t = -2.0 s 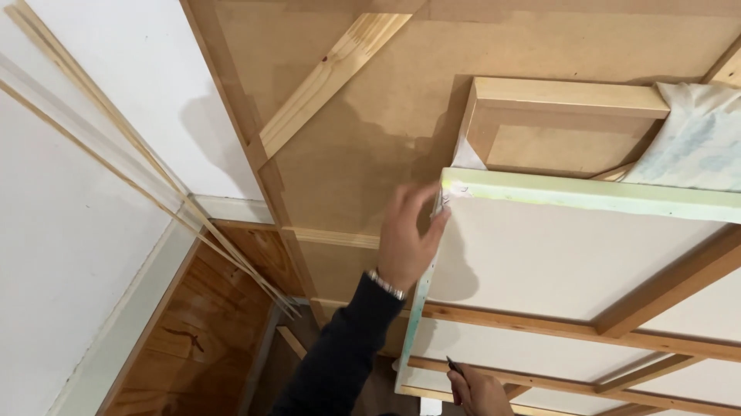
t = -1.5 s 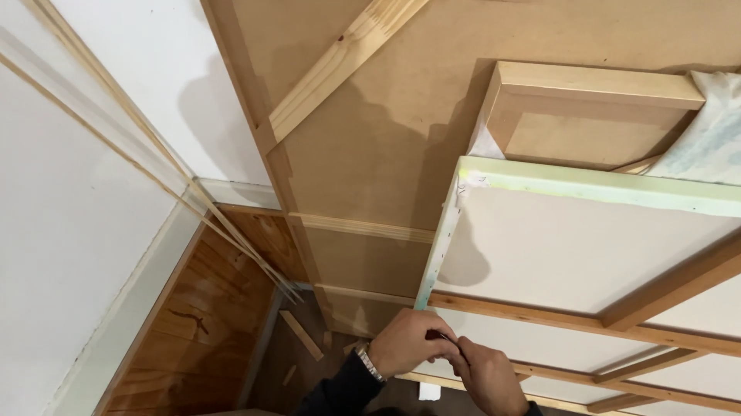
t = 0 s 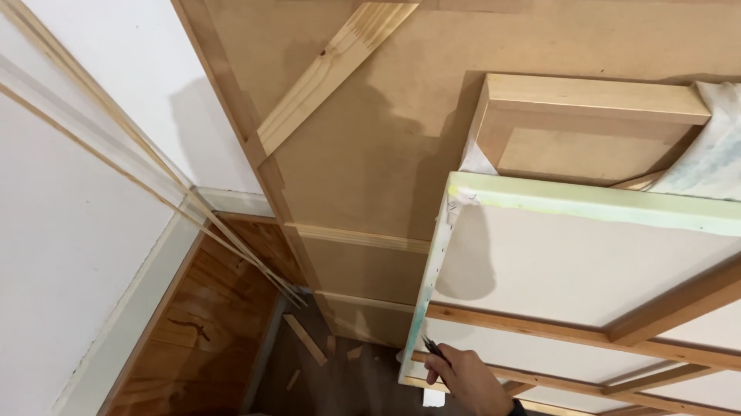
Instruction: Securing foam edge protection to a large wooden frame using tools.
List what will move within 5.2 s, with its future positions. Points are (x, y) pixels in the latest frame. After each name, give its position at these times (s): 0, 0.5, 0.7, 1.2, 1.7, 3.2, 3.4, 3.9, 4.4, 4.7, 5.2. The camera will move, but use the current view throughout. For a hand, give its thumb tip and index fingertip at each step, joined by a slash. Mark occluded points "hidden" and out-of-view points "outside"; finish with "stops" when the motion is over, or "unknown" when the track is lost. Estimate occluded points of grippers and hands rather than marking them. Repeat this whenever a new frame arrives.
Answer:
red-handled pliers: (435, 351) (462, 311) (484, 256) (487, 237) (489, 223) (497, 209) (490, 210) (478, 224) (480, 217) (480, 214) (489, 247)
right hand: (432, 357)/(435, 370) (457, 312)/(443, 308) (478, 261)/(464, 260) (481, 239)/(470, 251) (491, 224)/(483, 253) (493, 213)/(496, 244) (487, 213)/(482, 244) (483, 208)/(467, 234) (481, 207)/(467, 232) (478, 208)/(465, 232) (486, 247)/(471, 270)

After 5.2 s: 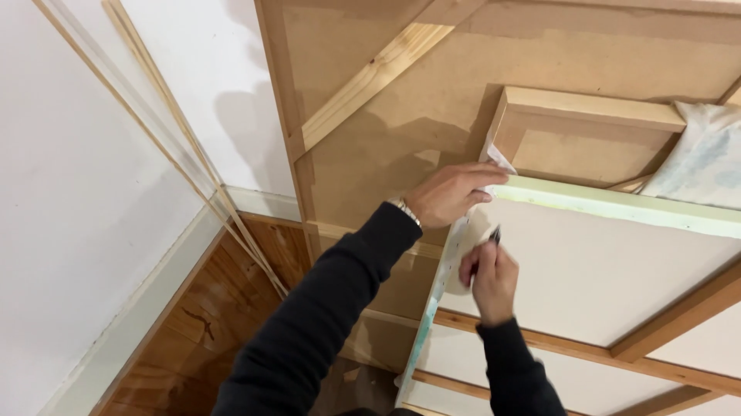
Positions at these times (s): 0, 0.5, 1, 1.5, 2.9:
red-handled pliers: (490, 244) (468, 285) (470, 279) (468, 238) (467, 225)
left hand: (488, 199)/(508, 181) (477, 281)/(480, 273) (409, 245)/(424, 245) (427, 193)/(425, 212) (475, 196)/(453, 196)
right hand: (487, 243)/(472, 264) (471, 288)/(458, 302) (466, 277)/(461, 297) (469, 230)/(458, 254) (460, 229)/(464, 245)

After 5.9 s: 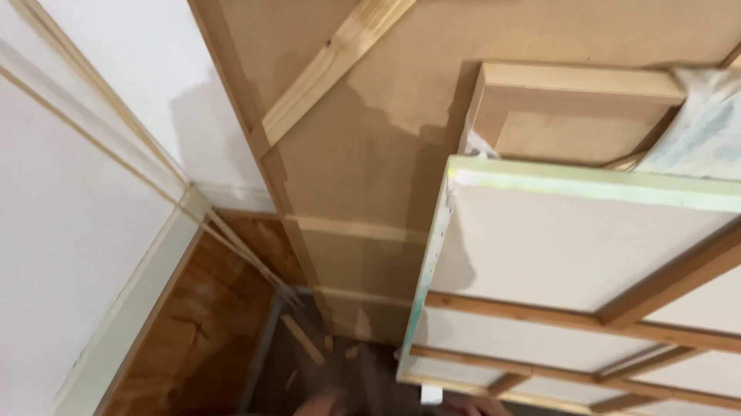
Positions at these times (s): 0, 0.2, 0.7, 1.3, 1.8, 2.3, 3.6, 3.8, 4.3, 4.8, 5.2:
red-handled pliers: hidden hidden (375, 402) (375, 236) hidden hidden hidden hidden hidden hidden hidden
screwdriver with yellow-black handle: hidden hidden hidden (465, 355) (487, 226) (486, 235) hidden hidden hidden hidden hidden
large stretched canvas with pale green edge: (588, 284) (588, 284) (588, 284) (588, 284) (588, 284) (588, 284) (590, 299) (588, 301) (586, 305) (580, 307) (575, 304)
left hand: outside/(351, 378) (408, 392)/(402, 331) (379, 361)/(385, 366) (409, 234)/(407, 196) (475, 206)/(466, 141) (467, 200)/(472, 140) (470, 196)/(474, 147) (471, 202)/(474, 155) (468, 210)/(474, 164) (471, 207)/(477, 161) (465, 210)/(471, 162)
right hand: outside (417, 376)/(411, 374) (402, 370)/(400, 326) (484, 393)/(489, 386) (481, 237)/(479, 206) (477, 232)/(477, 200) (473, 226)/(472, 202) (474, 233)/(472, 209) (478, 242)/(473, 221) (478, 234)/(472, 216) (483, 240)/(474, 217)

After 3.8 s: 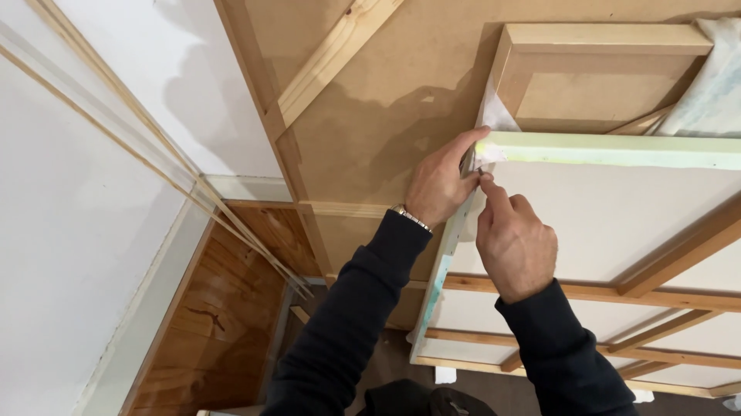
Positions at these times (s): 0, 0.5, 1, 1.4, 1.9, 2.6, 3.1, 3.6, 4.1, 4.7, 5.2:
screwdriver with yellow-black handle: hidden hidden hidden hidden (489, 195) hidden hidden hidden hidden (496, 225) (494, 227)
large stretched canvas with pale green edge: (607, 253) (604, 256) (596, 260) (591, 257) (598, 263) (585, 259) (564, 255) (574, 249) (578, 250) stops
left hand: (483, 175)/(485, 128) (482, 183)/(486, 137) (484, 180)/(489, 134) (479, 183)/(483, 135) (473, 187)/(486, 139) (463, 186)/(470, 151) (462, 190)/(467, 151) (460, 189)/(472, 148) (467, 188)/(478, 150) stops
right hand: (489, 204)/(486, 181) (494, 212)/(488, 192) (494, 203)/(488, 187) (497, 211)/(488, 189) (498, 205)/(505, 195) (464, 193)/(476, 210) (466, 198)/(468, 225) (452, 218)/(480, 220) (469, 210)/(482, 219) (488, 189)/(464, 199) (483, 198)/(467, 202)

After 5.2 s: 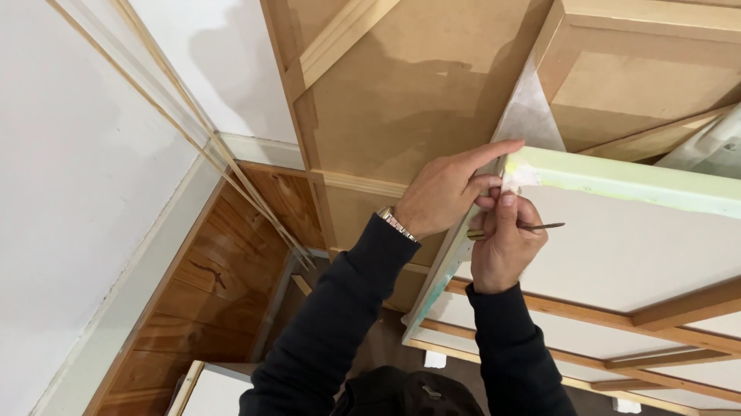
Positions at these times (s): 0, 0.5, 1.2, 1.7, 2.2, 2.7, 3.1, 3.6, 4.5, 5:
screwdriver with yellow-black handle: (518, 229) (521, 228) (518, 227) (517, 228) (526, 224) (539, 223) (547, 224) (562, 221) (547, 216) hidden
large stretched canvas with pale green edge: (626, 278) (632, 282) (634, 279) (635, 276) (641, 278) (640, 286) (639, 282) (641, 273) (634, 276) (632, 275)
left hand: (497, 179)/(518, 138) (499, 184)/(521, 139) (497, 179)/(519, 137) (495, 174)/(525, 147) (490, 163)/(518, 145) (498, 176)/(518, 154) (498, 178)/(520, 154) (502, 177)/(518, 155) (497, 175)/(515, 152) (495, 175)/(513, 154)
right hand: (511, 196)/(493, 197) (513, 196)/(496, 195) (507, 195)/(493, 191) (502, 198)/(486, 201) (506, 192)/(493, 189) (526, 184)/(517, 191) (527, 180)/(524, 196) (520, 186)/(530, 190) (505, 188)/(515, 195) (511, 184)/(515, 193)

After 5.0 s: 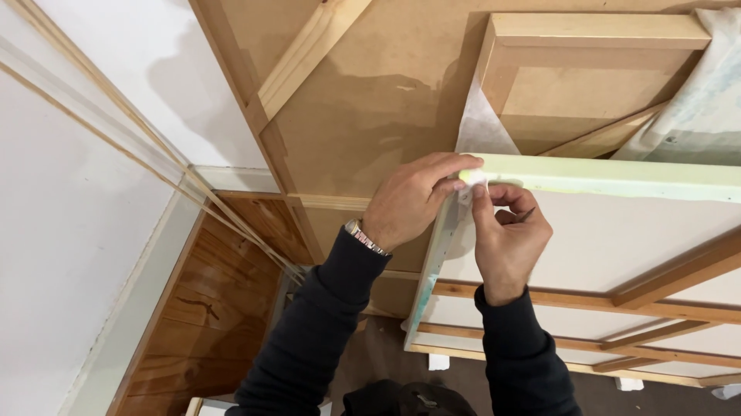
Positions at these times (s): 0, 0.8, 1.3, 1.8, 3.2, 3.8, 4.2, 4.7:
red-handled pliers: hidden hidden hidden hidden (372, 200) (374, 209) (375, 215) (376, 223)
screwdriver with yellow-black handle: hidden hidden (537, 199) (521, 186) (507, 130) (514, 134) (516, 130) (529, 136)
large stretched canvas with pale green edge: (599, 266) (595, 267) (608, 270) (620, 293) (695, 297) (697, 311) stops
left hand: (461, 181)/(475, 159) (462, 184)/(477, 160) (492, 204)/(469, 149) (467, 197)/(451, 185) (444, 182)/(444, 179) (461, 185)/(464, 176) (464, 177)/(469, 175) (465, 214)/(469, 194)
right hand: (479, 188)/(484, 196) (520, 191)/(527, 182) (499, 180)/(518, 165) (484, 181)/(518, 175) (475, 160)/(518, 146) (482, 159)/(522, 147) (481, 159)/(527, 141) (487, 155)/(532, 145)

